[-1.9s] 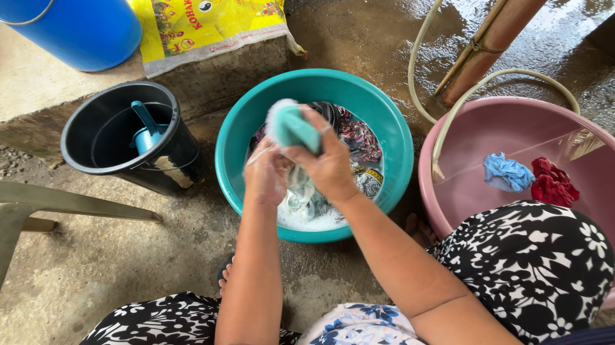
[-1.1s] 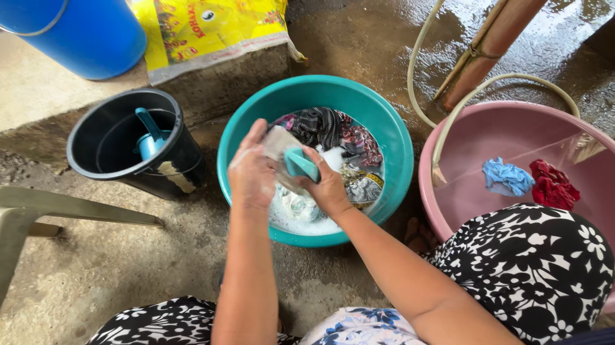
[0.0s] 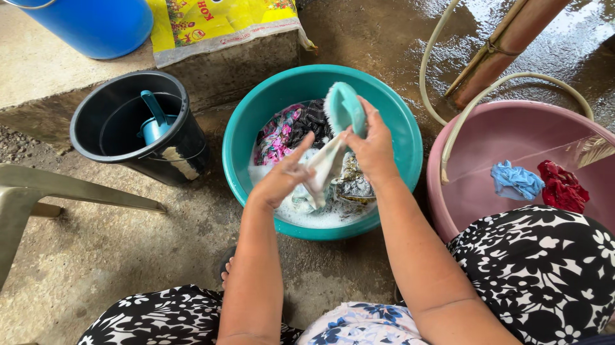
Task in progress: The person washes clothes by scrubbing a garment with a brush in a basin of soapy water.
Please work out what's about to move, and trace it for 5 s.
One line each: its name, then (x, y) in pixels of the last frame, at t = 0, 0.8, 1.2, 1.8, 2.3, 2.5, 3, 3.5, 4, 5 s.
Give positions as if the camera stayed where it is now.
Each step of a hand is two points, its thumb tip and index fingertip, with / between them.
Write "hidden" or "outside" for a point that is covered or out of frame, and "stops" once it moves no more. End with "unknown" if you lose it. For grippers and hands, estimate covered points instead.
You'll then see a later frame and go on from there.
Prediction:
teal scrub brush: (344, 110) (328, 139) (306, 159) (308, 156) (321, 147) (325, 132) (341, 111) (302, 123) (308, 129) (315, 184)
pale green-patterned garment: (321, 172) (301, 170) (295, 174) (291, 166) (304, 169) (306, 164) (318, 168) (313, 185) (308, 177) (282, 157)
left hand: (318, 171)/(313, 131) (277, 141)/(284, 121) (272, 138)/(277, 116) (265, 136)/(268, 112) (285, 137)/(287, 110) (285, 140)/(277, 105) (297, 145)/(286, 126) (300, 143)/(309, 134) (285, 147)/(291, 126) (245, 134)/(243, 104)
right hand: (342, 131)/(355, 96) (321, 152)/(339, 128) (297, 172)/(309, 139) (302, 171)/(313, 138) (316, 170)/(320, 130) (331, 154)/(331, 123) (344, 135)/(348, 104) (302, 150)/(316, 121) (305, 153)/(317, 128) (311, 189)/(326, 169)

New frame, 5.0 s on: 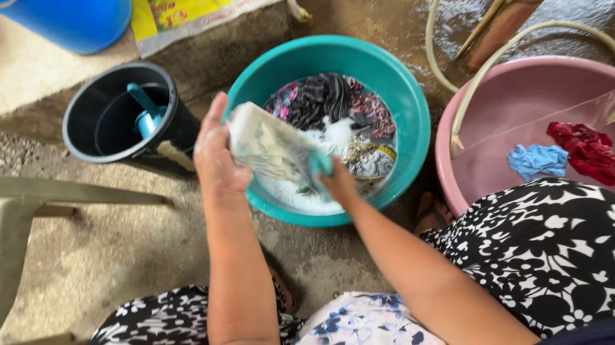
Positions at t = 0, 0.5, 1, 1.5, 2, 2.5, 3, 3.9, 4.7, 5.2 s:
teal scrub brush: (320, 168) (341, 144) (319, 147) (313, 102) (361, 92) (384, 90) (401, 85) (336, 101) (329, 118) (307, 128)
pale green-patterned garment: (272, 149) (254, 119) (258, 138) (303, 149) (311, 158) (311, 149) (322, 153) (286, 138) (311, 169) (303, 174)
left hand: (229, 129)/(224, 95) (193, 83)/(188, 25) (196, 99)/(191, 59) (307, 176)/(276, 152) (275, 146)/(269, 119) (268, 143)/(262, 105) (269, 150)/(273, 129) (238, 126)/(227, 72) (306, 153)/(288, 125) (281, 156)/(267, 140)
right hand: (316, 173)/(330, 151) (330, 163)/(341, 139) (316, 155)/(315, 160) (318, 120)/(319, 124) (351, 99)/(354, 105) (371, 98)/(370, 104) (391, 90)/(390, 91) (337, 123)/(328, 113) (313, 137)/(318, 133) (303, 147)/(295, 127)

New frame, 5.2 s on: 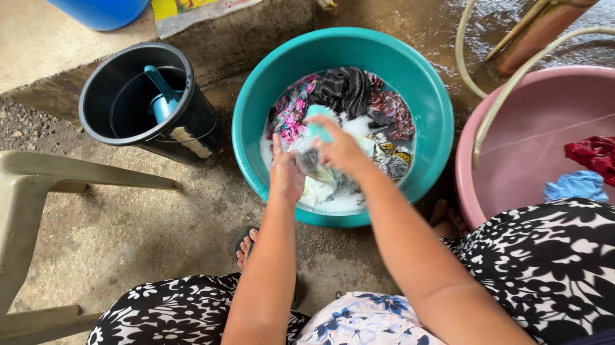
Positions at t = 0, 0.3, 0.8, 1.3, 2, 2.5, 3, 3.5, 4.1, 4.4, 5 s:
teal scrub brush: (321, 125) (382, 114) (386, 156) (295, 119) (281, 129) (269, 135) (268, 136) (279, 123) (317, 138) (317, 144) (320, 88)
pale green-patterned garment: (313, 171) (335, 157) (335, 160) (308, 174) (295, 196) (296, 191) (290, 198) (290, 188) (281, 181) (290, 173) (310, 154)
left hand: (292, 151)/(278, 134) (307, 155)/(302, 140) (303, 148)/(307, 129) (265, 127)/(297, 115) (228, 130)/(276, 109) (244, 131)/(270, 113) (263, 136)/(265, 107) (248, 133)/(251, 109) (253, 138)/(245, 100) (268, 142)/(255, 94) (282, 144)/(261, 97)
right hand: (315, 144)/(309, 122) (375, 122)/(390, 106) (385, 152)/(393, 143) (292, 142)/(306, 126) (274, 159)/(291, 140) (271, 164)/(289, 148) (269, 176)/(287, 158) (273, 159)/(283, 132) (304, 171)/(315, 154) (308, 169)/(313, 146) (320, 117)/(324, 97)

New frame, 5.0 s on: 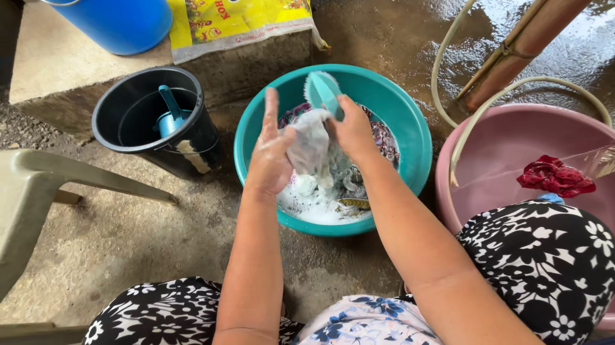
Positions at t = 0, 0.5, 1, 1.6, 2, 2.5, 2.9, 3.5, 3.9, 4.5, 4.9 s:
teal scrub brush: (324, 95) (288, 127) (288, 99) (318, 134) (309, 155) (301, 143) (328, 139) (310, 111) (324, 103) (342, 110) (325, 154)
pale green-patterned garment: (313, 149) (301, 172) (304, 169) (298, 148) (293, 140) (293, 136) (298, 150) (322, 171) (334, 167) (333, 178) (302, 156)
left hand: (293, 134)/(276, 95) (268, 120)/(274, 101) (281, 125)/(286, 103) (274, 131)/(274, 103) (269, 130)/(271, 105) (279, 129)/(274, 104) (270, 128)/(259, 100) (313, 159)/(289, 121) (331, 165)/(315, 111) (322, 168)/(332, 142) (264, 134)/(285, 119)
right hand: (323, 119)/(326, 103) (282, 154)/(295, 118) (283, 130)/(298, 112) (309, 151)/(323, 142) (301, 167)/(313, 155) (293, 160)/(305, 144) (320, 151)/(327, 149) (314, 132)/(322, 116) (327, 126)/(329, 112) (334, 124)/(344, 117) (317, 160)/(325, 147)

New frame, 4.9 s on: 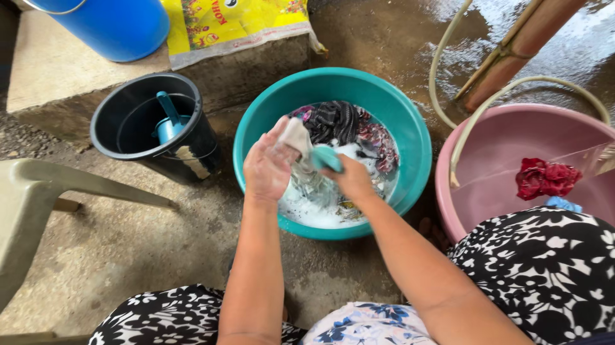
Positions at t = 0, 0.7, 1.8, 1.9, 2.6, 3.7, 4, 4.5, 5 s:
teal scrub brush: (325, 159) (324, 149) (328, 162) (335, 160) (321, 128) (295, 160) (345, 151) (332, 185) (358, 153)
pale green-patterned garment: (303, 161) (303, 164) (302, 161) (305, 166) (311, 177) (303, 193) (308, 180) (308, 185) (337, 181)
left hand: (264, 138)/(285, 123) (267, 135)/(291, 123) (262, 135)/(284, 124) (265, 134)/(289, 122) (301, 153)/(291, 119) (271, 130)/(293, 127) (272, 129)/(294, 125) (302, 166)/(314, 136) (326, 178)/(321, 129)
right hand: (317, 165)/(326, 151) (315, 159)/(329, 149) (320, 166)/(332, 161) (328, 165)/(340, 166) (314, 143)/(325, 135) (296, 177)/(297, 168) (351, 135)/(342, 135) (327, 158)/(321, 167) (367, 117)/(353, 132)

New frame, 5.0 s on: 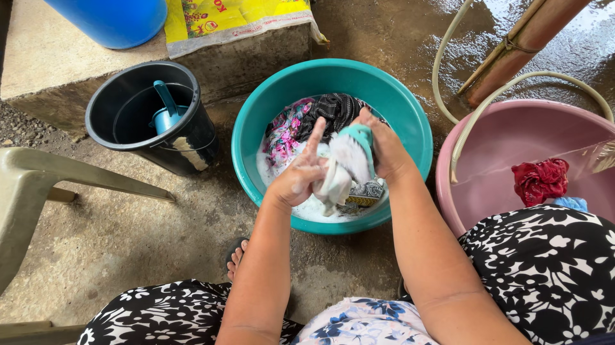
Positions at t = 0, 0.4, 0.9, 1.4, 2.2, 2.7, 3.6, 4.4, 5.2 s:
teal scrub brush: (357, 149) (318, 114) (336, 112) (339, 143) (329, 112) (325, 120) (286, 156) (305, 125) (312, 136)
pale green-patterned garment: (336, 177) (322, 178) (312, 164) (303, 163) (311, 165) (314, 174) (291, 179) (309, 179) (298, 164)
left hand: (325, 174)/(320, 124) (304, 132)/(317, 126) (279, 129)/(297, 115) (263, 129)/(281, 117) (289, 144)/(298, 134) (300, 141)/(302, 121) (268, 129)/(275, 111) (292, 135)/(297, 121) (283, 126)/(278, 101)
right hand: (367, 112)/(353, 127) (313, 134)/(331, 108) (323, 132)/(352, 105) (330, 148)/(350, 133) (326, 139)/(325, 142) (320, 134)/(326, 98) (285, 173)/(290, 144) (300, 145)/(313, 114) (305, 152)/(322, 126)

